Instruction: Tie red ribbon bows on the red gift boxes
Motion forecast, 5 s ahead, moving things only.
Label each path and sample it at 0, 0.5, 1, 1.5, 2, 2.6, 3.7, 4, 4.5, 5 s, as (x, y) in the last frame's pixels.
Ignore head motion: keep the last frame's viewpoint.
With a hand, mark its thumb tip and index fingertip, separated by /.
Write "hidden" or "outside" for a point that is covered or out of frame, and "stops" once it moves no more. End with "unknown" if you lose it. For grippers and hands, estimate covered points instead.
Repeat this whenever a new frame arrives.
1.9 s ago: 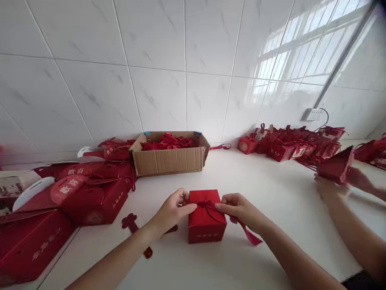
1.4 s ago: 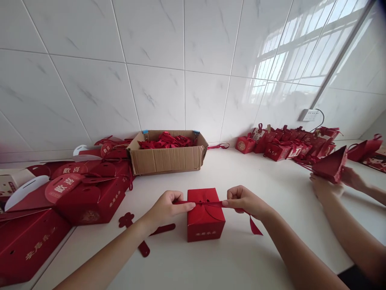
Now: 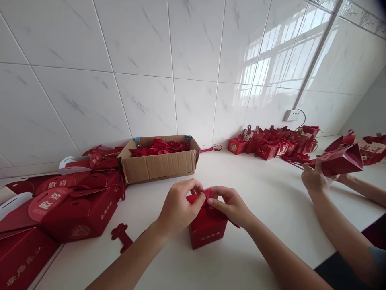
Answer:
red cube gift box: (207, 223) (205, 220) (202, 225) (201, 231) (202, 230) (202, 230) (201, 231) (200, 229) stops
red satin ribbon: (207, 196) (205, 197) (200, 201) (206, 200) (204, 200) (202, 202) (203, 199) (205, 197) (204, 208) (201, 207)
left hand: (202, 193)/(203, 196) (200, 204)/(182, 215) (205, 193)/(204, 207) (205, 196)/(200, 195) (202, 209)/(195, 205) (202, 207)/(195, 205) (198, 199)/(200, 193) (204, 203)/(203, 203) (199, 206)/(202, 212) (192, 203)/(198, 210)
right hand: (208, 198)/(204, 196) (209, 198)/(205, 205) (205, 206)/(201, 212) (200, 206)/(201, 220) (201, 202)/(212, 203) (206, 199)/(203, 201) (207, 199)/(203, 213) (207, 198)/(199, 208) (214, 210)/(209, 199) (210, 199)/(207, 203)

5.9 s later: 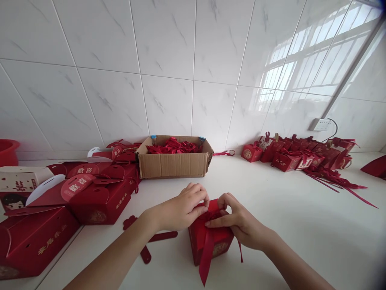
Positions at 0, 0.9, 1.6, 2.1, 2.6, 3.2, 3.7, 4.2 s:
red satin ribbon: (210, 217) (211, 220) (210, 218) (217, 213) (215, 212) (219, 214) (218, 214) (214, 211)
left hand: (206, 207)/(207, 212) (213, 217)/(206, 220) (206, 207)/(199, 211) (221, 207)/(214, 216) (217, 218)/(211, 210) (223, 214)/(216, 215) (221, 215)/(208, 217) (217, 207)/(206, 208)
right hand: (226, 217)/(205, 227) (224, 218)/(205, 226) (226, 215)/(209, 227) (226, 201)/(228, 201) (229, 201)/(228, 199) (229, 203)/(232, 202) (232, 202)/(241, 200) (239, 261)/(216, 193)

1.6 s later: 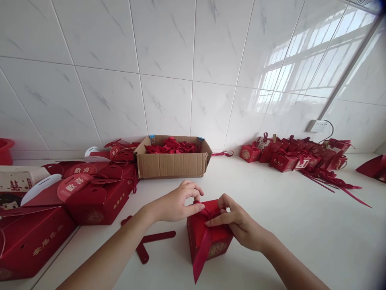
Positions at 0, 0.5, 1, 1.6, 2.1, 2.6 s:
red satin ribbon: (208, 217) (215, 213) (213, 212) (217, 213) (217, 214) (212, 210)
left hand: (204, 207)/(197, 210) (219, 206)/(212, 216) (216, 217)/(210, 210) (221, 213)/(214, 215) (219, 215)/(206, 217) (215, 207)/(205, 208)
right hand: (224, 215)/(207, 227) (224, 201)/(226, 201) (228, 201)/(227, 199) (227, 203)/(231, 202) (230, 202)/(239, 200) (236, 260)/(214, 193)

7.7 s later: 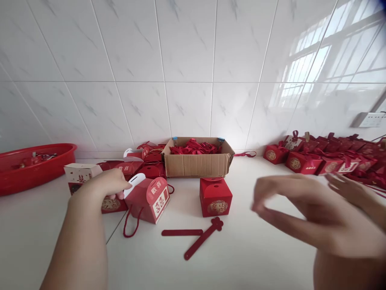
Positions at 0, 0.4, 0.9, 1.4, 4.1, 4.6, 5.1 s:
red satin ribbon: hidden hidden hidden hidden (312, 194) (273, 190) (273, 196)
red gift box with rounded flaps and cord handle: (148, 198) (148, 200) (144, 193) (145, 189) stops
left hand: (132, 187)/(123, 189) (163, 194)/(161, 184) (157, 178)/(153, 169) unknown
right hand: (264, 212)/(259, 221) (203, 195)/(205, 178) (227, 202)/(209, 193) (244, 196)/(225, 192) (381, 146)/outside (239, 172)/(240, 171) (239, 180)/(239, 179)

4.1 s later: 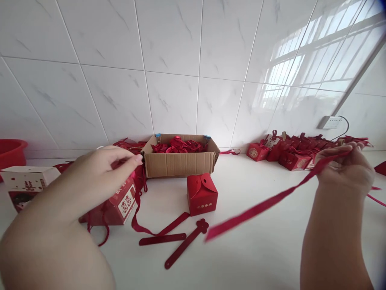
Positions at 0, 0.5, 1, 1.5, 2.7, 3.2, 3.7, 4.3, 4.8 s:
red cube gift box: (201, 194) (202, 196) (203, 199) (203, 199) (207, 202) stops
red satin ribbon: (289, 191) (255, 190) (256, 196) (245, 201) (228, 189) (226, 194) (230, 201) (212, 187) (211, 190)
right hand: (345, 147)/(360, 146) (224, 172)/(225, 171) (224, 181)/(224, 179) (216, 181)/(216, 178) (240, 153)/(239, 161) (208, 176)/(211, 181) (203, 181)/(207, 188) (218, 177)/(218, 179) (221, 196)/(225, 193)

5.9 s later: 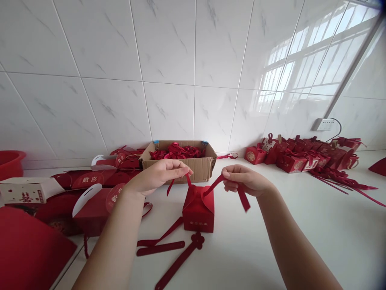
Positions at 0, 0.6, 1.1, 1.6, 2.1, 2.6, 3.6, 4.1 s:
red cube gift box: (199, 210) (202, 215) (210, 224) (211, 224) (209, 225) (209, 228) (210, 233) (210, 233)
red satin ribbon: (204, 193) (204, 196) (208, 200) (210, 201) (207, 203) (207, 205) (214, 166) (205, 178)
left hand: (190, 168)/(192, 177) (179, 143)/(195, 155) (196, 159)/(200, 148) (197, 159)/(200, 148) (197, 159)/(199, 146) (197, 160)/(200, 147) (214, 166)/(201, 143) (206, 165)/(204, 154)
right hand: (223, 174)/(233, 183) (249, 144)/(222, 154) (246, 149)/(231, 145) (238, 155)/(229, 148) (242, 156)/(234, 147) (235, 159)/(227, 149) (216, 173)/(211, 170) (221, 173)/(208, 173)

